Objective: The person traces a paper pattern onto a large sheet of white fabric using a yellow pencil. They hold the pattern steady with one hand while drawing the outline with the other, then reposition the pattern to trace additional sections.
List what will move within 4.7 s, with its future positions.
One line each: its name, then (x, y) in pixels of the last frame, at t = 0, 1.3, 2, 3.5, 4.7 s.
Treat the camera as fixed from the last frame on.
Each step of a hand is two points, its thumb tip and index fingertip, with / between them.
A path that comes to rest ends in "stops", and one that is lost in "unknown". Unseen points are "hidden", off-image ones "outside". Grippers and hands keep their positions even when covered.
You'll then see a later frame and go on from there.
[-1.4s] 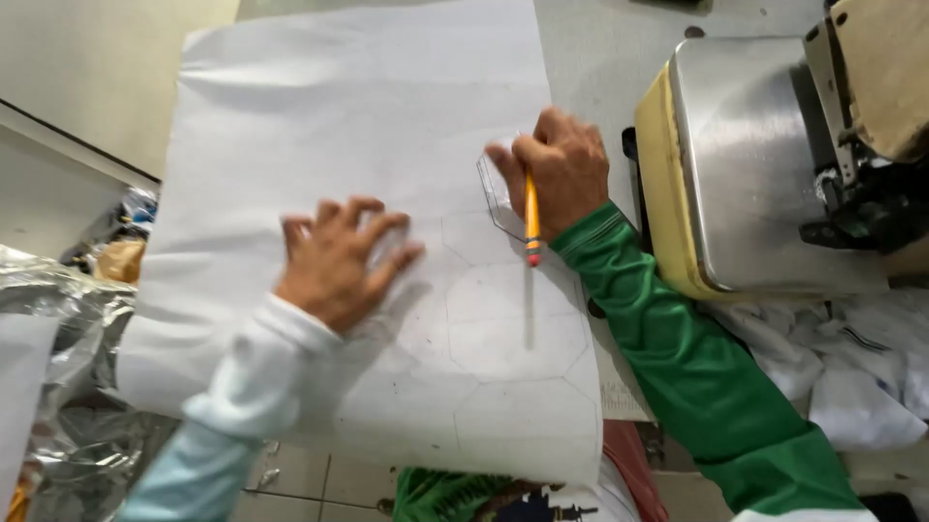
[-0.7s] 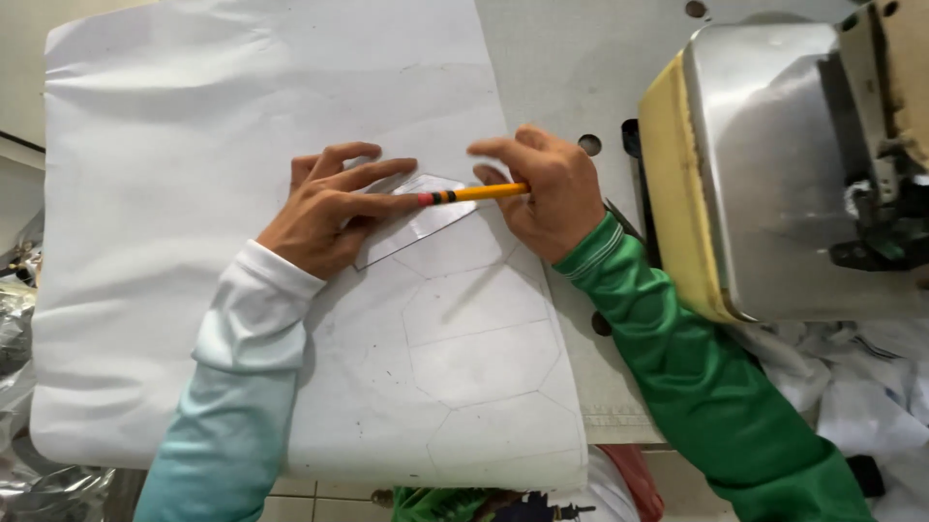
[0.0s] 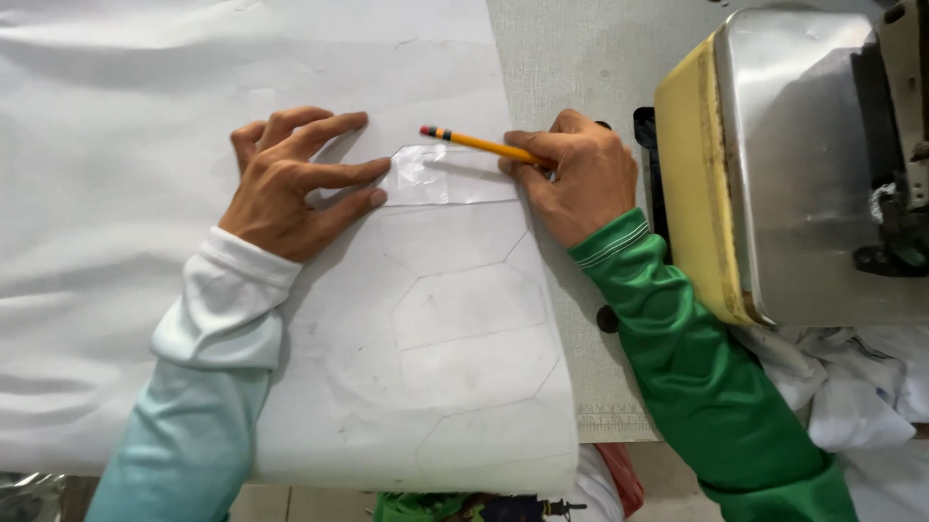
yellow pencil: (491, 146) (503, 200) (488, 203) stops
small paper pattern piece: (447, 175) (417, 191) stops
left hand: (384, 195)/(385, 175) (360, 214)/(355, 195) stops
right hand: (506, 159)/(511, 133) (503, 184)/(484, 169) (513, 183)/(483, 169) (502, 183)/(484, 172) (498, 187)/(487, 170)

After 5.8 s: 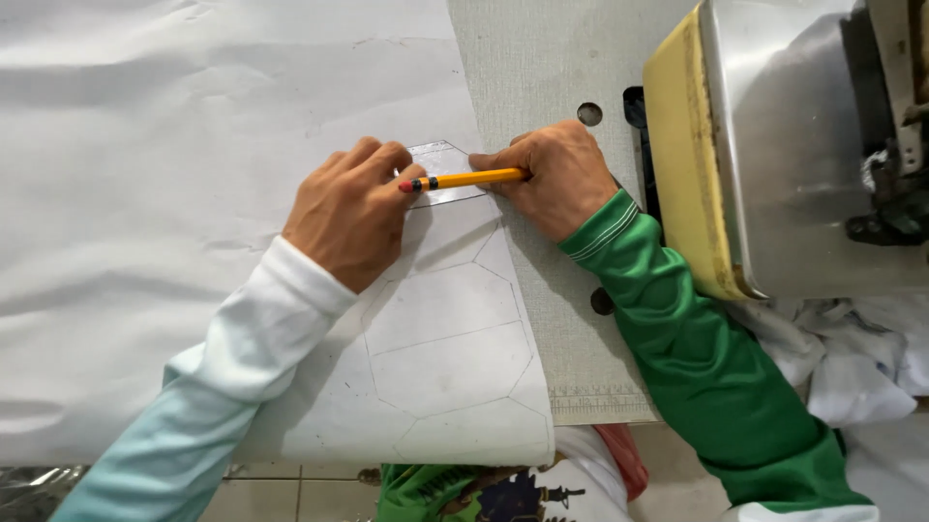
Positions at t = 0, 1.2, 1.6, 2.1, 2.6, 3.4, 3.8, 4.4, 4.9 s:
yellow pencil: (467, 178) (576, 166) (574, 163) (568, 173) (573, 184) (577, 139) (548, 140) (545, 143) (567, 156)
left hand: (393, 187)/(411, 188) (420, 191)/(462, 178) (425, 192)/(460, 178) (427, 191)/(460, 177) (427, 194)/(458, 181) (420, 192)/(465, 179) (399, 198)/(466, 178) (402, 203)/(467, 179) (395, 205)/(467, 180)
right hand: (475, 172)/(468, 157) (516, 149)/(496, 159) (510, 150)/(495, 158) (506, 152)/(490, 156) (507, 176)/(504, 184) (497, 113)/(512, 121) (477, 122)/(485, 136) (479, 126)/(479, 139) (500, 146)/(506, 154)

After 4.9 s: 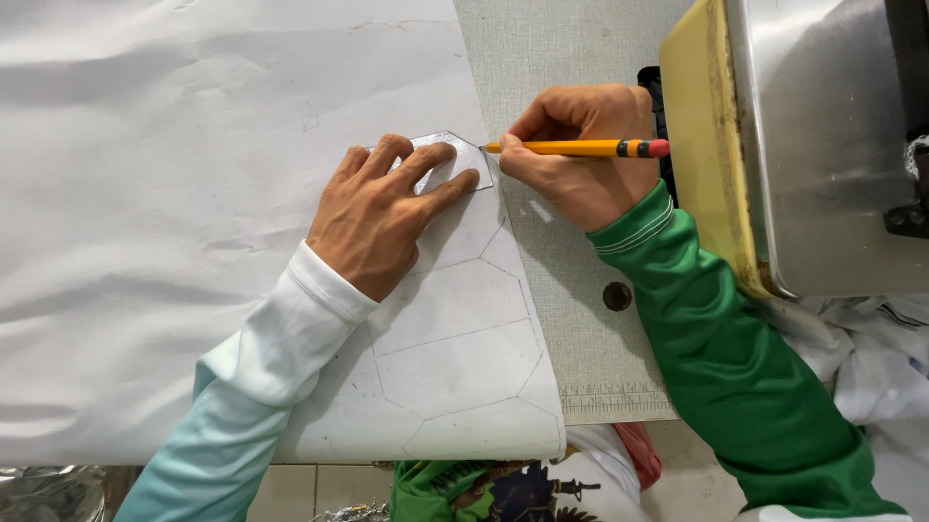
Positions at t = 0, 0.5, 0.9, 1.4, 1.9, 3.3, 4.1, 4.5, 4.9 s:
yellow pencil: (575, 148) (587, 139) (516, 164) (483, 186) (430, 217) (298, 150) (307, 153) stops
small paper pattern piece: (431, 165) (428, 164) (427, 164) (412, 173) (430, 182) (397, 176) stops
left hand: (395, 203)/(469, 175) (398, 201)/(468, 176) (390, 202)/(471, 177) (361, 188)/(390, 143) (376, 192)/(427, 151) (304, 106)/(317, 114) (355, 197)/(330, 134) (360, 209)/(325, 139) (359, 209)/(324, 141)
right hand: (503, 139)/(510, 148) (505, 113)/(514, 129) (458, 147)/(448, 95) (437, 165)/(426, 113) (430, 191)/(426, 181) (399, 257)/(379, 186) (462, 160)/(430, 146) (464, 157)/(434, 145) (462, 174)/(424, 182)

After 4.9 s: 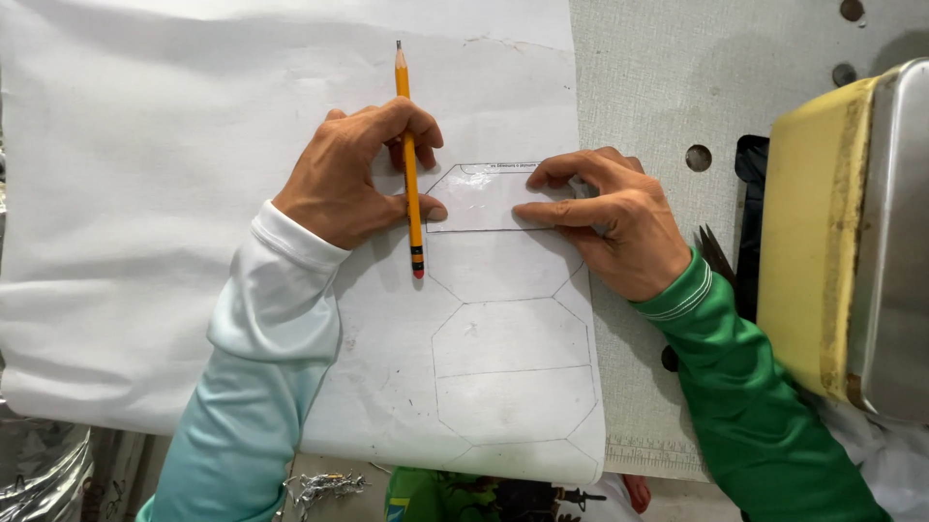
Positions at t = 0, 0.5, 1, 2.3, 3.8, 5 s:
yellow pencil: (409, 161) (410, 160) (409, 160) (359, 92) (447, 142) (361, 134)
left hand: (440, 222)/(425, 152) (440, 226)/(427, 153) (439, 226)/(429, 151) (457, 63)/(460, 75) (521, 141)/(516, 142) (438, 144)/(431, 142)
right hand: (552, 208)/(519, 213) (555, 206)/(518, 215) (562, 207)/(513, 215) (547, 216)/(495, 212) (543, 203)/(497, 201) (542, 198)/(492, 200)

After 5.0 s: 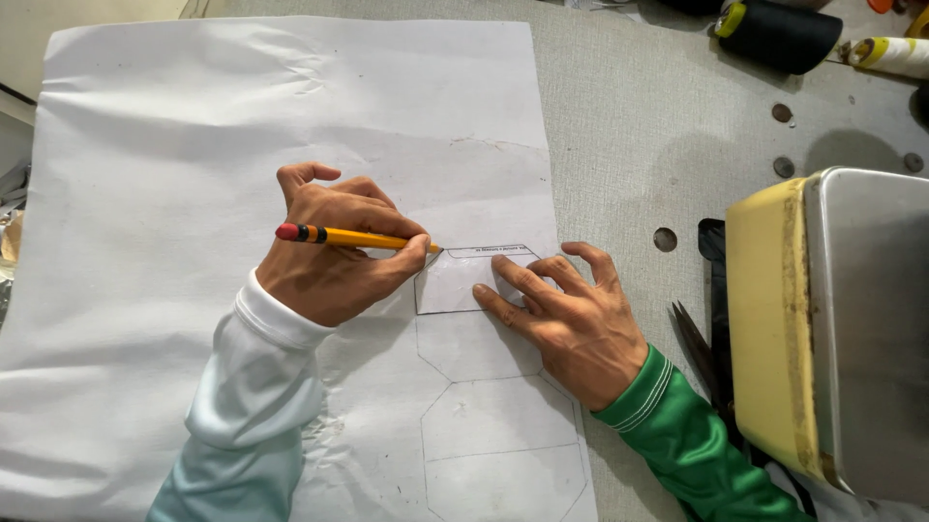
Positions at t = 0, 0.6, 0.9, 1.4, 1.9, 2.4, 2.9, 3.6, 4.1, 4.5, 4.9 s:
yellow pencil: (360, 239) (378, 298) (373, 313) (364, 309) (315, 250) (412, 271) (422, 264) (409, 278) (386, 409) stops
small paper pattern piece: (476, 278) (475, 280) (479, 279) (477, 277) (473, 283) (477, 297) (470, 296) stops
left hand: (431, 248)/(425, 244) (424, 272)/(400, 307) (412, 281)/(384, 322) (408, 291)/(387, 317) (380, 214)/(377, 225) (455, 298)/(442, 267) (453, 305)/(447, 255) (463, 319)/(454, 272) (422, 356)/(417, 336) (422, 353)/(412, 329) (419, 351)/(413, 328)
right hand: (528, 292)/(481, 293) (544, 293)/(475, 292) (534, 287)/(477, 292) (535, 287)/(475, 292) (532, 294)/(478, 298) (515, 310)/(490, 309) (503, 317)/(475, 314) (489, 324)/(459, 319) (501, 316)/(459, 310) stops

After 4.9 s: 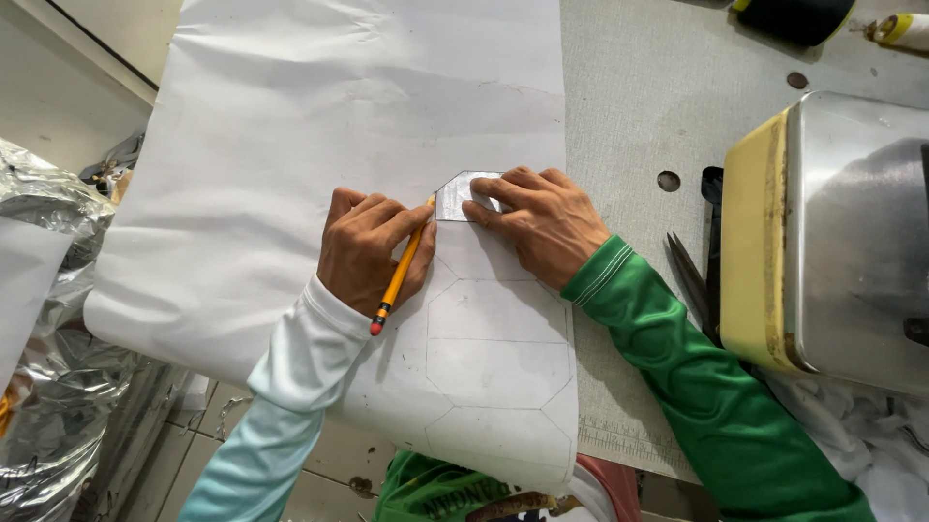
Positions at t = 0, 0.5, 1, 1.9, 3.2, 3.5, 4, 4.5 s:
yellow pencil: (404, 264) (410, 297) (367, 203) (397, 177) (425, 170) (430, 160) (436, 167) (434, 169)
small paper pattern piece: (483, 197) (480, 195) (479, 200) (501, 203) (487, 196) stops
left hand: (436, 223)/(433, 206) (435, 249)/(435, 235) (403, 145)/(389, 162) (427, 161)/(419, 138) (454, 199)/(449, 127) (460, 187)/(455, 111) (458, 204)/(460, 122) (457, 206)/(460, 122)
right hand: (506, 214)/(474, 212) (501, 213)/(471, 210) (507, 210)/(469, 215) (505, 181)/(541, 157) (524, 189)/(540, 179) (511, 195)/(535, 176) (509, 203)/(534, 171) (512, 198)/(532, 168)

